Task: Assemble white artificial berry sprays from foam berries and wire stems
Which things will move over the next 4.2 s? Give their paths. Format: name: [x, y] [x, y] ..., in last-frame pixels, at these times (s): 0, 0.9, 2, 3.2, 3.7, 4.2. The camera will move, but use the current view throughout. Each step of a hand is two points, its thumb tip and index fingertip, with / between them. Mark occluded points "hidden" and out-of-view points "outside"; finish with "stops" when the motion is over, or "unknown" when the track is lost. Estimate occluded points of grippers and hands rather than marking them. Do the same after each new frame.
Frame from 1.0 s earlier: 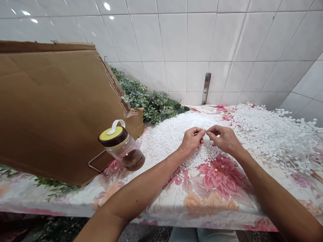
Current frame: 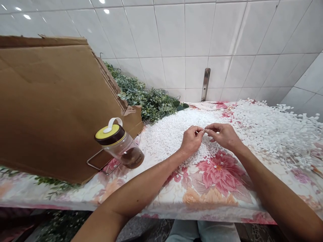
left hand: [204, 131]/[205, 132] [203, 129]/[203, 131] [204, 129]/[205, 123] [204, 126]/[207, 129] [207, 125]/[204, 129] [205, 125]/[203, 129]
right hand: [206, 130]/[205, 131] [215, 125]/[215, 125] [202, 128]/[203, 130] [204, 132]/[203, 133] [205, 132]/[205, 134] [205, 130]/[207, 131]

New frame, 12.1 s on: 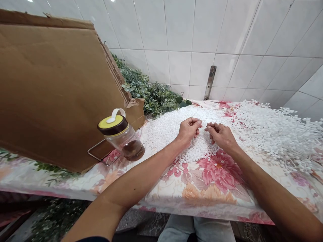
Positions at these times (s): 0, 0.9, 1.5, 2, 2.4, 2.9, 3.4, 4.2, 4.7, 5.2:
left hand: [204, 121]/[201, 123] [207, 126]/[204, 126] [210, 125]/[206, 129] [206, 124]/[203, 129] [207, 125]/[204, 129] stops

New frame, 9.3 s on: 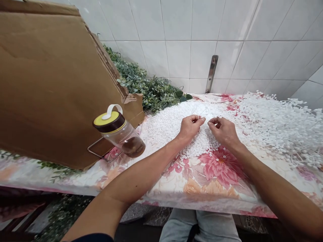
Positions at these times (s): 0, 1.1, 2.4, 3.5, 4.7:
left hand: [208, 117]/[202, 122] [210, 119]/[203, 124] [212, 119]/[204, 125] [212, 118]/[204, 125] [215, 119]/[209, 123]

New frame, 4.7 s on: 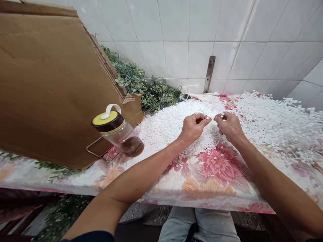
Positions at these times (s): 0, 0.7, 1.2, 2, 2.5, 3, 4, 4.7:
thin wire stem spray with white foam berries: [210, 118] [201, 115] [204, 120] [204, 123] [202, 120] [204, 121] stops
left hand: [212, 118]/[207, 122] [203, 114]/[198, 119] [209, 121]/[201, 127] [204, 123]/[201, 126] [205, 119]/[200, 124] [206, 124]/[205, 126] [206, 125]/[206, 127] [204, 122]/[204, 125]

